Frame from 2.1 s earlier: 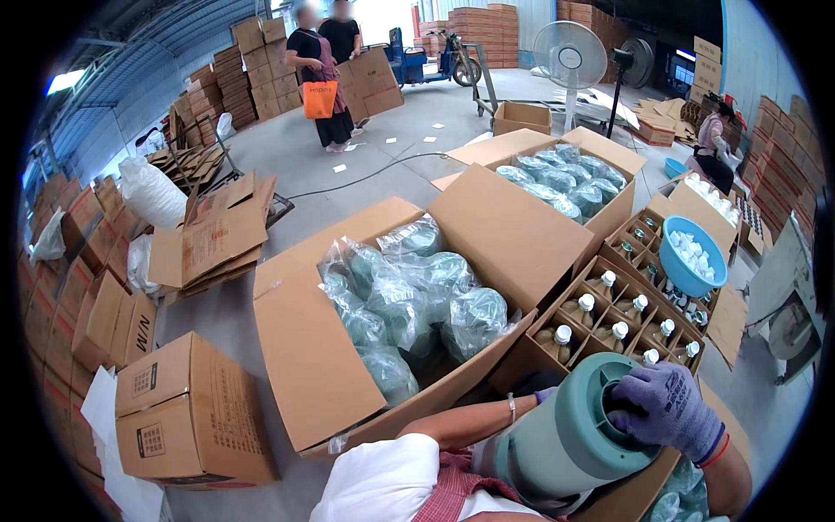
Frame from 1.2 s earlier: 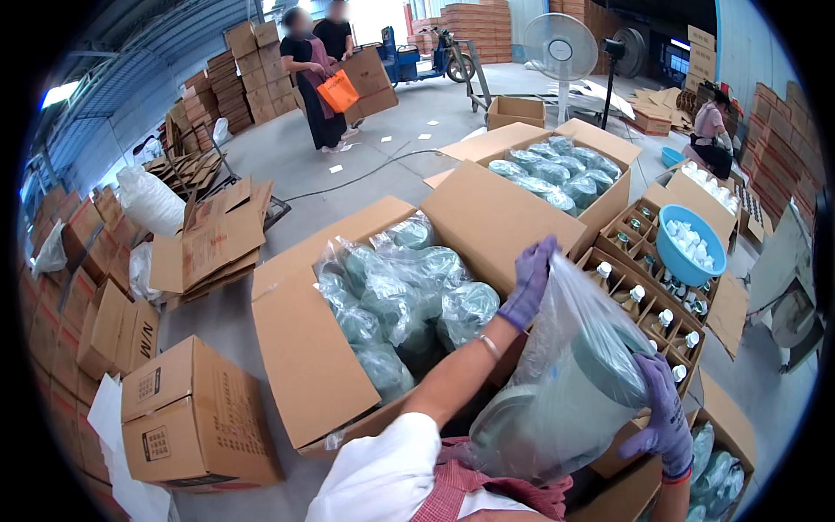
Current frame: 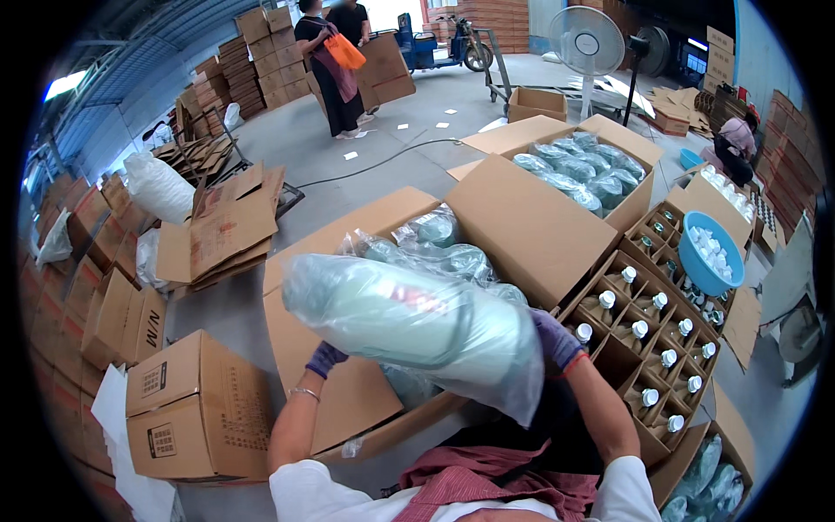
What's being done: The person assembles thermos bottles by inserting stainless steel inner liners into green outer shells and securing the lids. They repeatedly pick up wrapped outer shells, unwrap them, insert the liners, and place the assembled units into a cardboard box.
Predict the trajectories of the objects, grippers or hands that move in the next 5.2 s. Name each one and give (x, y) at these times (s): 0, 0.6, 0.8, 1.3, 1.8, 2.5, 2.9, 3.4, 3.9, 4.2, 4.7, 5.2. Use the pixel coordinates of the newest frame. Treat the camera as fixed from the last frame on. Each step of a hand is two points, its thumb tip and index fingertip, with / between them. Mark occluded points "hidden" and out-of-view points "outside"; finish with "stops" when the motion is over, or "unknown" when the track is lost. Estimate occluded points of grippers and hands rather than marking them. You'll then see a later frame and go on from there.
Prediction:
green thermos in clear plastic bag: (417, 326) (463, 323) (421, 337) (446, 345) stops
green thermos in clear plastic bag: (421, 313) (421, 313) (421, 313) (421, 313) (442, 282) (583, 351) (606, 391) (602, 405) (619, 381) (625, 370) (627, 374) (608, 390)
round green thermos base cap: hidden hidden hidden hidden hidden (626, 277) (640, 328) (651, 354) (650, 330) (653, 330) (649, 334) (647, 353)
clear plastic bag: (462, 262) (462, 262) (462, 262) (462, 262) (462, 262) (462, 262) (462, 262) (462, 262) (462, 262) (462, 262) (462, 262) (358, 346)
left hand: (355, 343)/(358, 321) (419, 346)/(419, 339) (408, 354)/(412, 341) (380, 281)/(377, 285) (400, 319)/(397, 311) (528, 355)/(527, 343) (568, 317)/(575, 303) (552, 419)/(560, 389) (624, 300)/(647, 318) (629, 300)/(647, 315) (622, 358)/(631, 330) (446, 325)/(423, 282)
right hand: (518, 325)/(508, 316) (488, 347)/(491, 321) (435, 367)/(431, 331) (458, 386)/(455, 366) (503, 335)/(511, 303) (675, 296)/(649, 284) (648, 381)/(672, 342) (561, 497)/(568, 487) (661, 357)/(667, 334) (673, 354)/(671, 345) (673, 339)/(654, 358) (680, 331)/(670, 325)

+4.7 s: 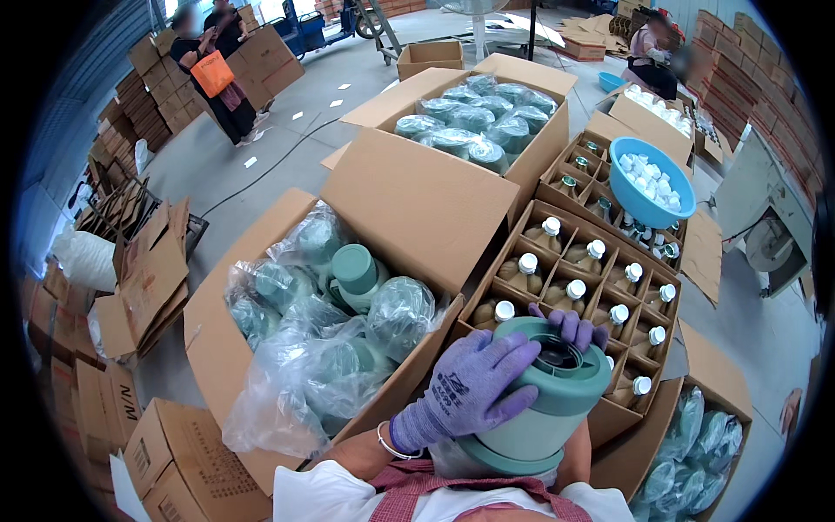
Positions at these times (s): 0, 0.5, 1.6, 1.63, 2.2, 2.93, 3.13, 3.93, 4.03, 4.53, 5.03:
green thermos in clear plastic bag: (524, 415) (519, 412) (534, 403) (534, 403) (518, 403) (532, 413) (519, 411) (519, 411) (519, 411) (519, 411) (507, 429)
round green thermos base cap: (553, 358) (568, 357) (569, 347) (569, 347) (540, 345) (569, 353) (576, 276) (524, 268) (527, 274) (459, 226) (423, 321)
silver thermos liner: (569, 296) (569, 296) (569, 296) (569, 296) (569, 296) (569, 296) (571, 295) (577, 292) (576, 288) (571, 257) (546, 360)
clear plastic bag: (277, 391) (249, 404) (447, 380) (447, 380) (447, 380) (447, 380) (447, 380) hidden hidden hidden hidden
left hand: (523, 383)/(532, 344) (333, 352)/(294, 313) (478, 294)/(505, 296) (483, 284)/(514, 287) (529, 294)/(563, 316) (540, 371)/(577, 313) (566, 295)/(558, 248) (492, 267)/(507, 259) (507, 273)/(528, 267) (545, 270)/(534, 230) (488, 362)/(488, 322)
right hand: (607, 325)/(582, 356) (615, 314)/(601, 304) (598, 401)/(601, 383) (609, 387)/(617, 364) (540, 397)/(552, 359) (618, 341)/(603, 314) (609, 264)/(600, 242) (562, 302)/(571, 281) (570, 293)/(579, 273) (603, 326)/(615, 286) (592, 330)/(573, 314)

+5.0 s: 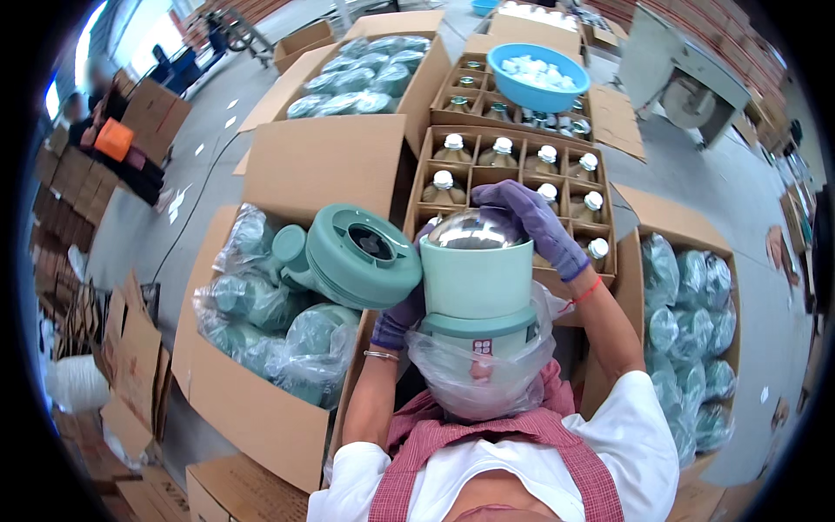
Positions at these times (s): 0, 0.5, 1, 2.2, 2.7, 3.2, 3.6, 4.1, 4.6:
round green thermos base cap: (364, 254) (382, 184) (419, 178) (469, 229) (499, 250) (468, 225) (509, 247) (465, 240) (498, 253)
left hand: (433, 265)/(417, 229) (376, 215)/(357, 191) (413, 188)/(396, 170) (413, 180)/(449, 191) (466, 238)/(464, 237) (442, 192)/(475, 197) (463, 242)/(464, 236) (447, 211)/(473, 206) (473, 247)/(476, 230)
right hand: (504, 193)/(484, 189) (456, 226)/(468, 221) (484, 206)/(466, 202) (518, 221)/(506, 203) (538, 210)/(522, 238) (484, 222)/(487, 215) (550, 216)/(528, 230) (481, 248)/(476, 234) (532, 215)/(505, 239)

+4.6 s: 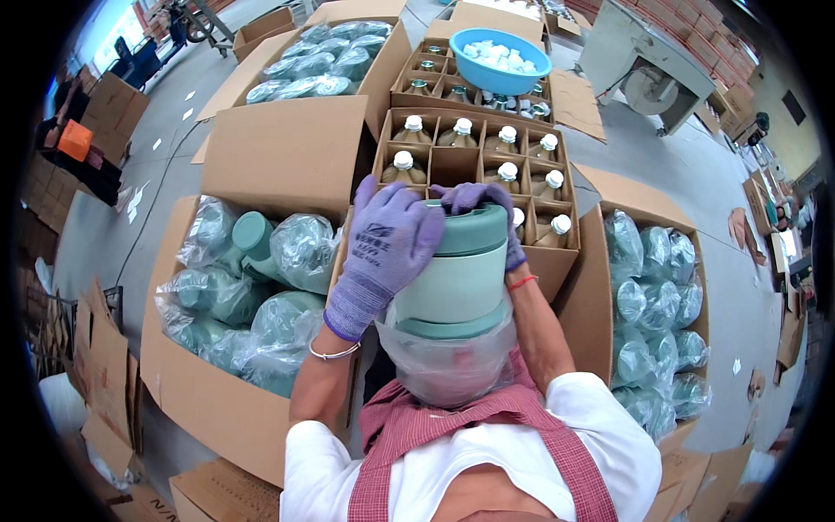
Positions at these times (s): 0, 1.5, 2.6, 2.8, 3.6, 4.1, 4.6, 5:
green thermos in clear plastic bag: (450, 303) (438, 320) (406, 302) (371, 279) (226, 313) (244, 298) stops
round green thermos base cap: (459, 226) (451, 222) (355, 359) (315, 329) hidden hidden hidden hidden
left hand: (436, 216)/(438, 200) (393, 303)/(406, 277) (370, 323)/(367, 297) (341, 325)/(331, 303) (266, 343)/(267, 336) (262, 333)/(262, 342) (205, 320)/(201, 320) (213, 320)/(212, 324)
right hand: (492, 185)/(466, 210) (523, 212)/(489, 201) (499, 198)/(499, 193) (477, 175)/(463, 165) (308, 259)/(298, 241) (317, 241)/(310, 221) (313, 243)/(308, 223) (307, 243)/(306, 223)

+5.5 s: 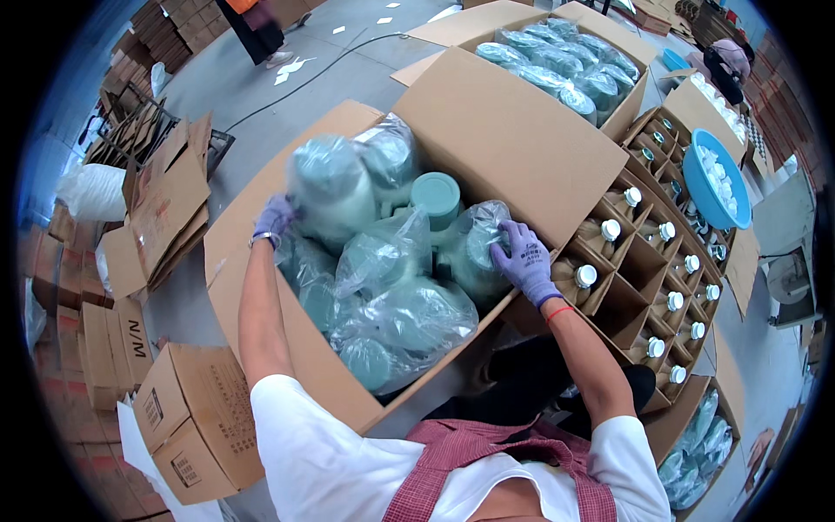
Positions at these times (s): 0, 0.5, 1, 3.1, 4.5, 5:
green thermos in clear plastic bag: (331, 191) (552, 198) (619, 390) (603, 397) stops
round green thermos base cap: hidden hidden (656, 309) (596, 168) (579, 240) (635, 251)
silver thermos liner: (575, 278) (575, 278) (575, 278) (575, 278) (644, 335) (636, 330)
left hand: (311, 204)/(309, 197) (417, 240)/(405, 186) (595, 302)/(592, 275) (602, 210)/(601, 189) (555, 255)/(571, 242) (623, 246)/(611, 226)
right hand: (502, 247)/(512, 226) (590, 238)/(575, 211) (671, 356)/(695, 308) (605, 270)/(609, 250) (661, 343)/(651, 321) (667, 325)/(659, 305)

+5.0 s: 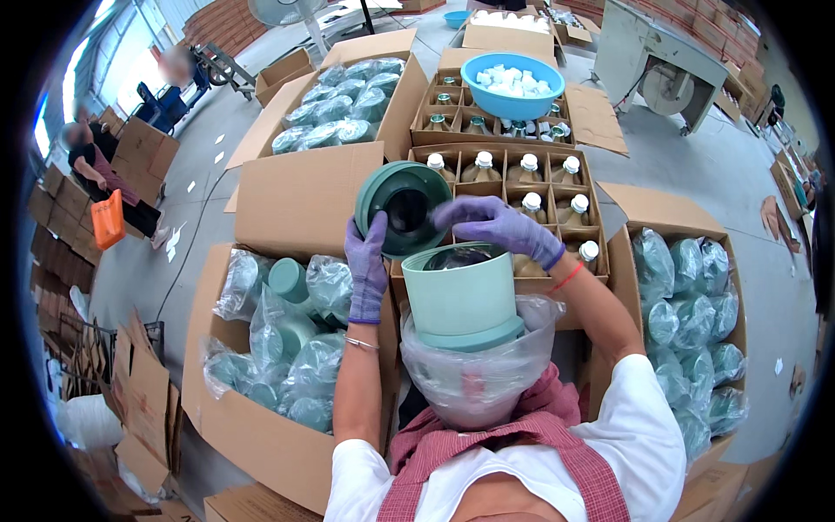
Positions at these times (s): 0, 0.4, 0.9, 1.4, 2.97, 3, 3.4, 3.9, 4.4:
green thermos in clear plastic bag: (470, 333) (470, 333) (475, 327) (475, 328) (490, 363) (491, 363) (486, 343) (451, 353) (447, 325)
round green thermos base cap: (403, 209) (446, 216) (474, 251) (467, 263) (493, 352) (495, 349) (503, 271) (460, 283) (464, 238)
left hand: (381, 216)/(375, 209) (433, 238)/(420, 204) (454, 252)/(462, 242) (445, 252)/(466, 243) (475, 304)/(489, 296) (474, 305)/(489, 296) (437, 385)/(426, 326) (328, 273)/(351, 256) (367, 273)/(343, 247)
right hand: (455, 235)/(442, 227) (506, 185)/(481, 183) (503, 218)/(482, 229) (493, 297)/(499, 259) (498, 359)/(488, 334) (501, 359)/(495, 330) (501, 265)/(496, 252) (520, 337)/(496, 268) (499, 266)/(501, 220)

